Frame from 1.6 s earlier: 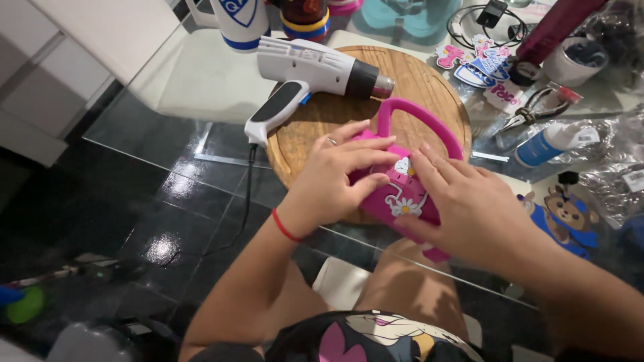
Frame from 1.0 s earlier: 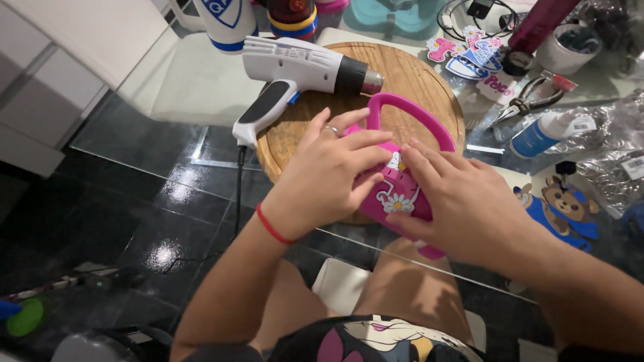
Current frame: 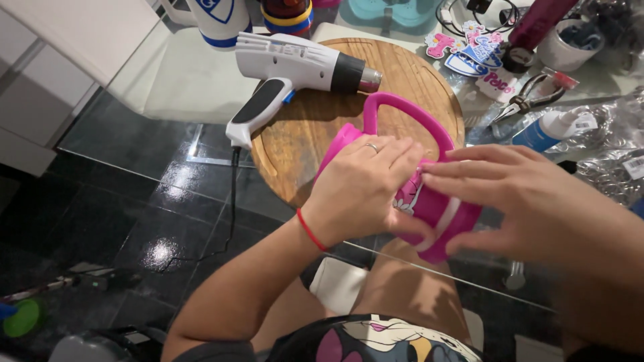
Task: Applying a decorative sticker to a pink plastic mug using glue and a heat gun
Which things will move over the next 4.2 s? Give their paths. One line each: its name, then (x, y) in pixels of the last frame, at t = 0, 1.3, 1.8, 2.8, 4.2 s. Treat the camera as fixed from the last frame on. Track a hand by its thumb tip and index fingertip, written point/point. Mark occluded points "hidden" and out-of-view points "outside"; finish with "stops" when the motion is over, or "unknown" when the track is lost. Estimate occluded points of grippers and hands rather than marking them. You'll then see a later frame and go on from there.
left hand: (433, 247)/(419, 150) (427, 249)/(407, 167) (428, 247)/(420, 162) (422, 236)/(422, 156) (425, 237)/(421, 150)
right hand: (445, 251)/(418, 176) (450, 245)/(424, 208) (451, 224)/(428, 201) (432, 189)/(428, 180) (426, 180)/(423, 178)

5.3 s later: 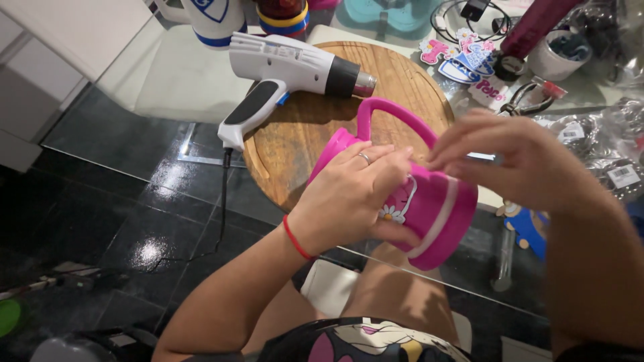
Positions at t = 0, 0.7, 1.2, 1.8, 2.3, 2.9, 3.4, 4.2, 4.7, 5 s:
left hand: (416, 252)/(407, 168) (420, 241)/(412, 175) (408, 236)/(423, 163) (410, 230)/(425, 160) (417, 241)/(421, 161) (415, 239)/(422, 156) (421, 248)/(423, 155) stops
right hand: (445, 178)/(430, 172) (418, 267)/(418, 196) (440, 263)/(422, 202) (456, 234)/(433, 191) (456, 239)/(425, 195) (455, 181)/(453, 174) (429, 193)/(425, 180) (427, 190)/(421, 181) (428, 189)/(423, 180) (432, 184)/(426, 182)

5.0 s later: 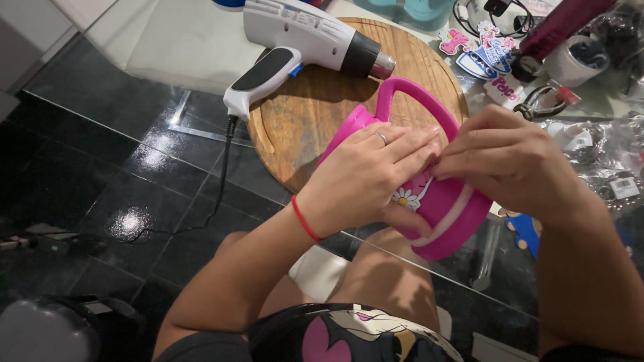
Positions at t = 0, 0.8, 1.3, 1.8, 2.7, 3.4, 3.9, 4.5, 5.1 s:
pink plastic mug with daisy sticker: (406, 179) (404, 178) (403, 177) (406, 179) (404, 177) (407, 178) (409, 180) (410, 183) (416, 188)
left hand: (425, 240)/(438, 143) (425, 239)/(438, 141) (426, 237)/(437, 142) (425, 238)/(438, 143) (427, 235)/(438, 143) (423, 238)/(439, 145) (419, 231)/(438, 148) (429, 247)/(443, 137) (403, 151)/(409, 125)
right hand: (443, 175)/(436, 173) (443, 170)/(435, 172) (441, 162)/(436, 173) (444, 162)/(436, 173) (441, 170)/(437, 172) (470, 185)/(450, 171) (451, 253)/(436, 184) (457, 252)/(433, 183) (520, 139)/(532, 73)

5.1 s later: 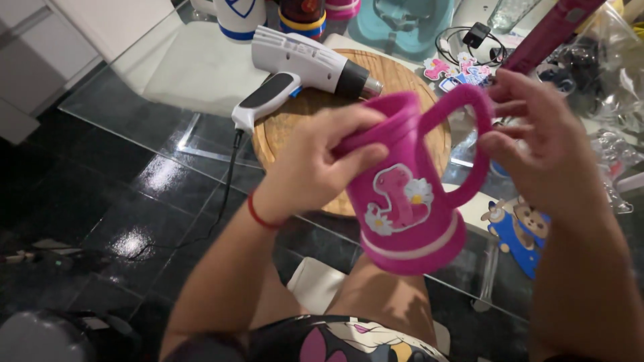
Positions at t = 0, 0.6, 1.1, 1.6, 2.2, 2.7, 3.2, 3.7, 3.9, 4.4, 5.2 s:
pink plastic mug with daisy sticker: (394, 185) (391, 153) (393, 151) (392, 149) stops
left hand: (380, 152)/(385, 132) (415, 147)/(416, 86) (414, 178)/(415, 76) (388, 208)/(397, 74) (401, 193)/(385, 87) (398, 191)/(388, 91) (395, 177)/(391, 90) (384, 181)/(392, 91) (390, 183)/(392, 91) (391, 174)/(396, 90) (400, 184)/(393, 90)
right hand: (479, 144)/(483, 92) (420, 162)/(464, 115) (424, 159)/(460, 107) (416, 160)/(463, 115) (416, 174)/(459, 112) (412, 182)/(485, 75) (405, 184)/(471, 80) (407, 181)/(467, 83) stops

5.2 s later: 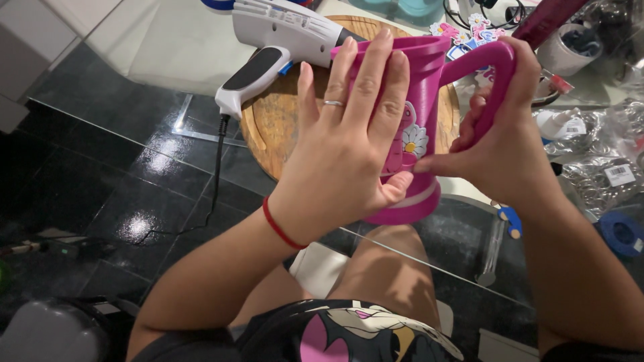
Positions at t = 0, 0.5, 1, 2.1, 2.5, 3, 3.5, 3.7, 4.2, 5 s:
left hand: (409, 169)/(403, 59) (409, 163)/(405, 55) (402, 164)/(404, 55) (393, 175)/(408, 63) (416, 172)/(413, 60) (409, 174)/(409, 56) (383, 168)/(425, 78) (394, 173)/(427, 97) (380, 186)/(429, 88) (447, 165)/(463, 137)
right hand: (417, 166)/(491, 47) (416, 164)/(493, 48) (415, 164)/(491, 48) (419, 163)/(491, 45) (419, 165)/(491, 49) (422, 164)/(491, 50) (430, 160)/(491, 50) (435, 156)/(492, 47) (443, 133)/(494, 45) (506, 63)/(494, 82)

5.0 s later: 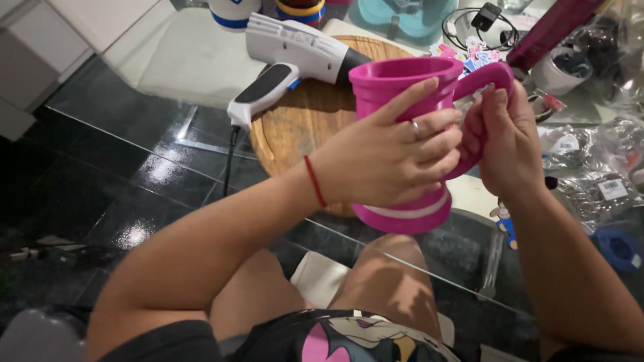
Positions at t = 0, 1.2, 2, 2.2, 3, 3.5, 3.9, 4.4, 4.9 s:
pink plastic mug with daisy sticker: (404, 144) (491, 150) (466, 176) (415, 137) (408, 132) (405, 150) (406, 150) stops
left hand: (442, 179)/(458, 153) (379, 159)/(396, 92) (409, 105)/(415, 56) (386, 132)/(381, 66) (416, 165)/(362, 83) (392, 194)/(353, 94) (348, 158)/(364, 91) (361, 153)/(373, 86) (362, 150)/(374, 87)
right hand: (496, 86)/(486, 102) (499, 99)/(474, 101) (490, 102)/(472, 123) (511, 88)/(491, 116) (424, 191)/(434, 190) (421, 251)/(414, 215) (455, 145)/(433, 130) (424, 149)/(431, 126) (422, 141)/(424, 128)

